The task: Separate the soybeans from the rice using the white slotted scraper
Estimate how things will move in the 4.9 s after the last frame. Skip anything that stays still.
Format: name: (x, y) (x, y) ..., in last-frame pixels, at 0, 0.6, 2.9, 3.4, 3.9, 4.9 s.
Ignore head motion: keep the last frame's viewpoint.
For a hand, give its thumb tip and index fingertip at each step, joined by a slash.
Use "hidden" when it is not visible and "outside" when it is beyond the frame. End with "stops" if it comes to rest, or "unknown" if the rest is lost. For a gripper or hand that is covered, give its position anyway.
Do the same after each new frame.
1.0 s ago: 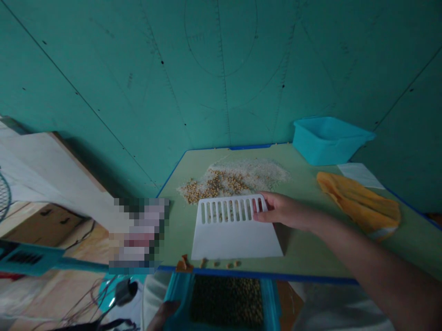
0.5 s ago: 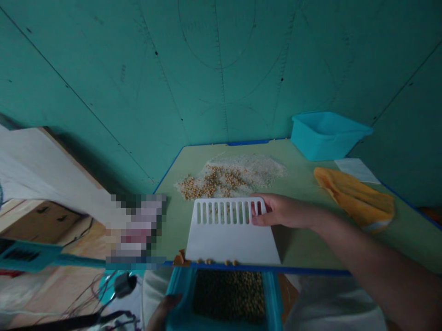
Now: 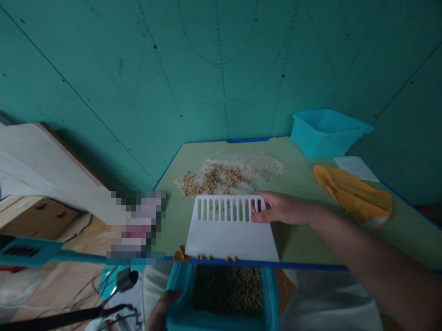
white slotted scraper: (231, 230) (237, 197) (219, 200) (224, 202) (235, 199) (229, 218)
small cluster of soybeans: hidden hidden (214, 226) (215, 235) (215, 235) (215, 248)
right hand: (252, 225)/(247, 211) (256, 190)/(253, 180) (236, 186)/(236, 185) (242, 185)/(240, 183) (252, 187)/(251, 180) (246, 204)/(243, 195)

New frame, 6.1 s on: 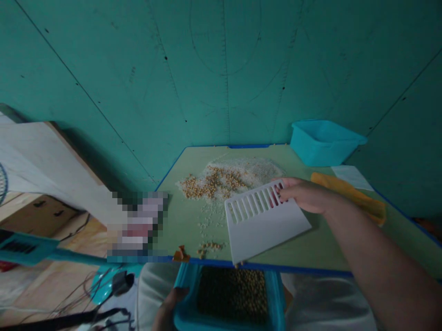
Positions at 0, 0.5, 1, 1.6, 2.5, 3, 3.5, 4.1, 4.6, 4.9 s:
white slotted scraper: (264, 221) (245, 214) (242, 215) (238, 221) (236, 224) (235, 224) (235, 228) (240, 224) (245, 216) (241, 209)
small cluster of soybeans: (211, 246) (211, 246) (211, 246) (212, 255) (213, 258) (215, 257) (215, 264) hidden hidden hidden
left hand: (190, 284)/(193, 266) (188, 286)/(197, 275) (186, 287)/(195, 274) (184, 285)/(193, 273) (184, 287)/(191, 278) (185, 289)/(191, 280) (185, 287)/(192, 277) (185, 288)/(190, 278) (183, 287)/(190, 277) (177, 291)/(185, 277)
right hand: (281, 201)/(273, 194) (264, 201)/(258, 192) (259, 203)/(254, 195) (255, 208)/(250, 200) (253, 212)/(246, 201) (253, 211)/(249, 201) (253, 214)/(244, 204) (260, 208)/(255, 198) (259, 204)/(253, 192) (257, 198)/(254, 189)

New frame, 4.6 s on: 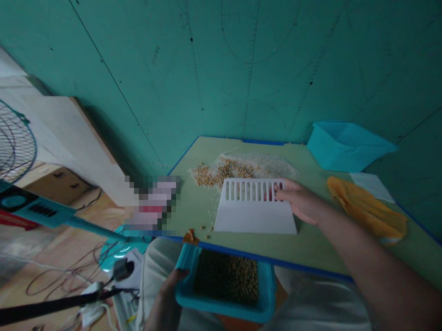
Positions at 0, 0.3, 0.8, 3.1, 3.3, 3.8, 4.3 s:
white slotted scraper: (256, 208) (252, 200) (238, 206) (257, 200) (257, 200) (258, 205) (249, 226)
teal plastic bin with beans: (226, 280) (223, 278) (217, 274) (214, 274) (216, 275) (218, 276) (228, 275)
left hand: (187, 265)/(195, 258) (182, 268)/(189, 257) (176, 266)/(179, 249) (175, 264)/(181, 249) (175, 264)/(183, 251) (177, 265)/(184, 252) (182, 267)/(189, 256)
right hand: (272, 198)/(266, 185) (271, 192)/(268, 183) (255, 197)/(253, 186) (274, 188)/(272, 176) (275, 187)/(273, 176) (276, 192)/(273, 181) (271, 214)/(268, 205)

